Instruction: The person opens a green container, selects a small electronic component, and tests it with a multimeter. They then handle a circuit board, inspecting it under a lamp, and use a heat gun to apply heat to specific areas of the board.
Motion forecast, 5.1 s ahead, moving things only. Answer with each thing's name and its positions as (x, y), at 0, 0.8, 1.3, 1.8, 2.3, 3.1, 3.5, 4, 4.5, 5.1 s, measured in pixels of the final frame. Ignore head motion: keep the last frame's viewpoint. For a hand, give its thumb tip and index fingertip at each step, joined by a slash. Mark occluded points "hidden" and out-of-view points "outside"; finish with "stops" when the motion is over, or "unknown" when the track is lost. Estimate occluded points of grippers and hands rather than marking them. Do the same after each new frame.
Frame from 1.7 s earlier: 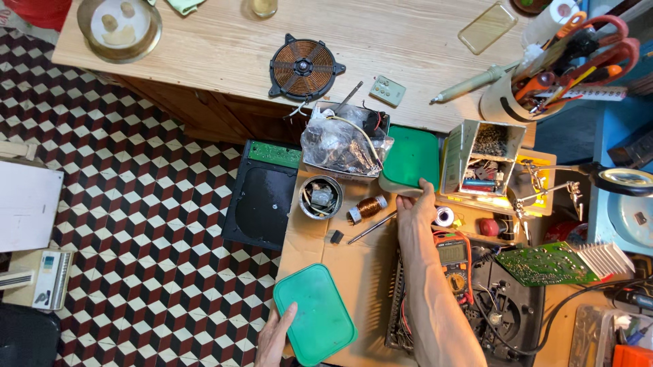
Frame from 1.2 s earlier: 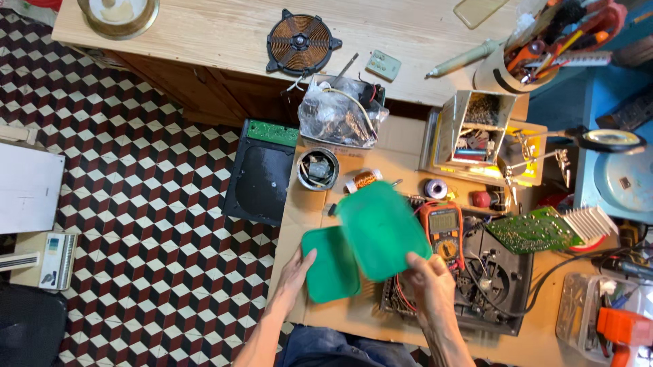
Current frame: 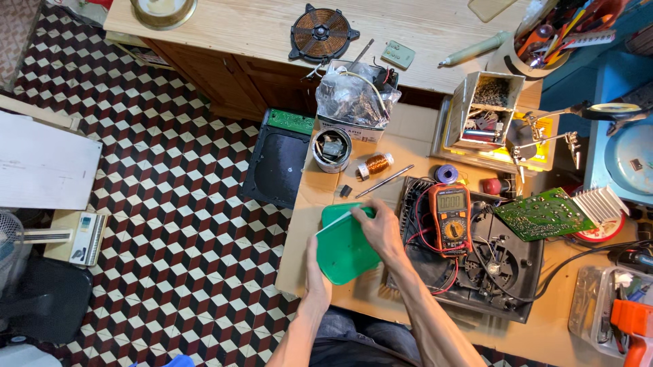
green plastic lid: (348, 242) (416, 228) (389, 197) stops
small white plastic bag: hidden (355, 234) (354, 230) (328, 217) (421, 311) (406, 308) (407, 294) (402, 272) (483, 284) (651, 253)
black box capacitor: hidden hidden hidden hidden hidden (360, 247) (367, 243) (375, 246) (460, 254) (618, 222)
left hand: (308, 238)/(325, 233) (342, 247)/(338, 236) (347, 240)/(343, 230) (329, 226)/(326, 220) (355, 260)/(357, 253) (357, 256)/(363, 238) (358, 242)/(368, 249) (360, 240)/(376, 251) (452, 257)/(454, 241) (613, 230)/(600, 216)
right hand: (354, 208)/(359, 208) (451, 258)/(451, 253) (450, 317)/(451, 311) (419, 305)/(414, 298) (416, 293)/(413, 292) (401, 294)/(399, 293) (396, 277)/(395, 278) (389, 256)/(386, 244) (465, 268)/(472, 255) (634, 238)/(628, 224)

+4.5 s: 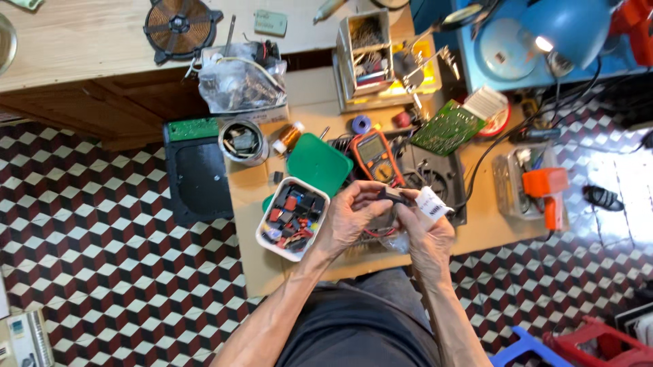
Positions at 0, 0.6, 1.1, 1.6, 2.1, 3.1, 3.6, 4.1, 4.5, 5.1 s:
small white plastic bag: (420, 215) (543, 126) (560, 96) (551, 97) (556, 95) (558, 95) (564, 92) (565, 91) (567, 90) (562, 94)
black box capacitor: (393, 197) (512, 110) (518, 103) (524, 96) (530, 88) (537, 87) (537, 85) (538, 82) (525, 91) (508, 104)
left hand: (387, 203)/(385, 187) (510, 119)/(498, 111) (531, 75)/(531, 82) (526, 77)/(525, 84) (522, 86)/(513, 80) (533, 84)/(522, 72) (528, 77)/(518, 70) (529, 74)/(524, 65) (532, 73)/(529, 64) (537, 74)/(530, 65)
right hand: (402, 208)/(404, 192) (527, 119)/(521, 109) (554, 91)/(542, 91) (545, 85)/(530, 92) (545, 82)/(532, 94) (550, 81)/(536, 83) (553, 76)/(542, 80) (552, 74)/(541, 75) stops

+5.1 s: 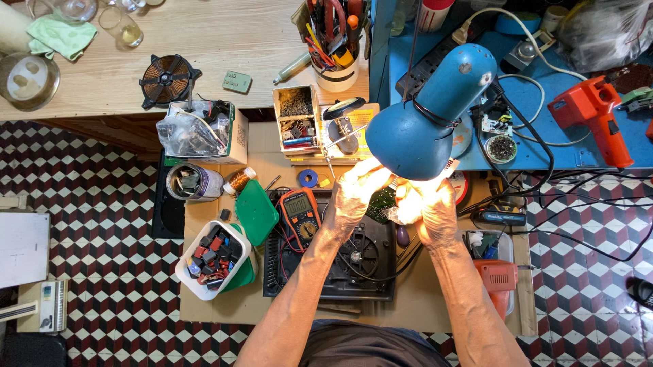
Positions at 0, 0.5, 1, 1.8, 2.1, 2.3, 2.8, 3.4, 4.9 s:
small white plastic bag: (419, 196) (407, 200) (324, 264) (300, 291) (294, 294) (283, 295) (282, 297) (277, 296) hidden
left hand: (384, 174)/(390, 162) (367, 201)/(366, 196) (220, 289)/(230, 280) (164, 263)/(176, 274) (194, 275)/(191, 271) (208, 274)/(200, 275) (233, 254)/(229, 245) (236, 250)/(234, 233) (191, 235)/(204, 226)
right hand: (413, 175)/(409, 172) (377, 194)/(374, 192) (291, 261)/(297, 265) (263, 283)/(270, 285) (256, 286)/(264, 287) (245, 286)/(251, 289) (244, 287)/(251, 290) (240, 285)/(247, 288) (235, 243)/(240, 233)

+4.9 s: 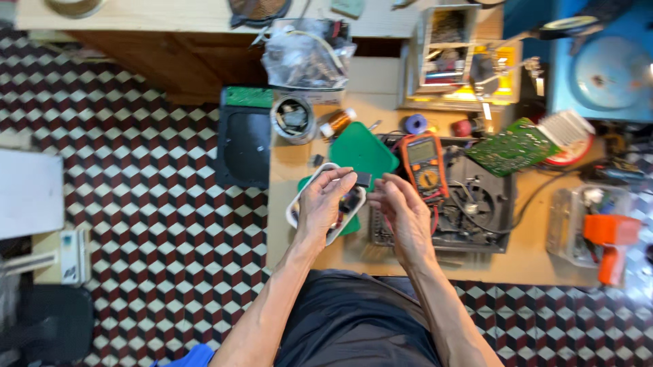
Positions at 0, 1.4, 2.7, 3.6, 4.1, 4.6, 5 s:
black box capacitor: (361, 179) (600, 130) (535, 195) (388, 249) (380, 254) (411, 246) (442, 237)
red and black multimeter probes: (392, 213) (392, 213) (392, 213) (392, 213) (395, 220) (405, 228) (474, 253)
left hand: (353, 178)/(352, 171) (586, 136)/(566, 120) (528, 209)/(521, 187) (382, 238)/(386, 236) (375, 237)/(383, 236) (413, 229)/(413, 241) (496, 282)/(486, 279)
right hand: (392, 190)/(384, 180) (631, 131)/(621, 119) (536, 219)/(552, 202) (422, 232)/(420, 226) (395, 224)/(399, 222) (426, 270)/(424, 267) (509, 260)/(469, 249)

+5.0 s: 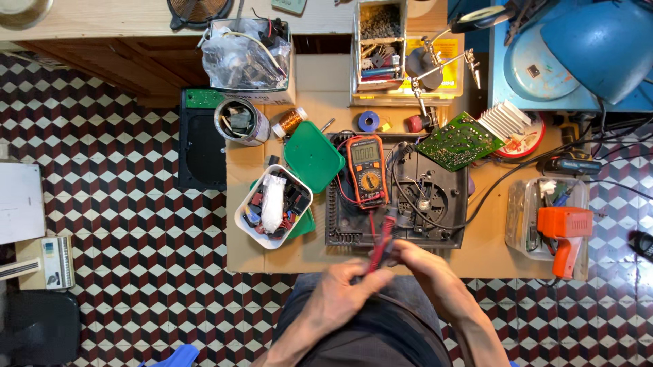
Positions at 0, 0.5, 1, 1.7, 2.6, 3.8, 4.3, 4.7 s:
black box capacitor: (354, 233) (387, 220) (402, 183) (406, 176) (401, 179) (389, 188) (389, 192) (388, 195)
red and black multimeter probes: (381, 248) (508, 245) (479, 205) (493, 189) (466, 197) (454, 222) (446, 227) (442, 231)
left hand: (385, 277)/(386, 273) (382, 206)/(397, 189) (393, 171)/(404, 166) (397, 172)/(405, 159) (395, 183)/(397, 167) (394, 199)/(389, 175) (394, 203)/(387, 179) (396, 207)/(386, 182)
right hand: (404, 255)/(378, 244) (501, 217)/(482, 211) (438, 186)/(423, 192) (439, 178)/(428, 178) (423, 189)/(412, 191) (414, 204)/(398, 191) (416, 205)/(400, 196) (412, 206)/(399, 199)

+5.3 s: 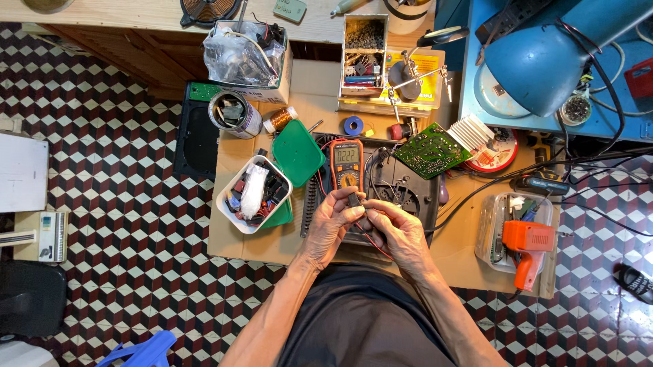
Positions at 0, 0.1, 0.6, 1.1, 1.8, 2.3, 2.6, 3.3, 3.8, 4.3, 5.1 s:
left hand: (357, 210)/(353, 189) (354, 211)/(350, 190) (347, 211)/(344, 193) stops
right hand: (372, 212)/(363, 204) (371, 213)/(361, 205) (363, 214)/(354, 207) stops

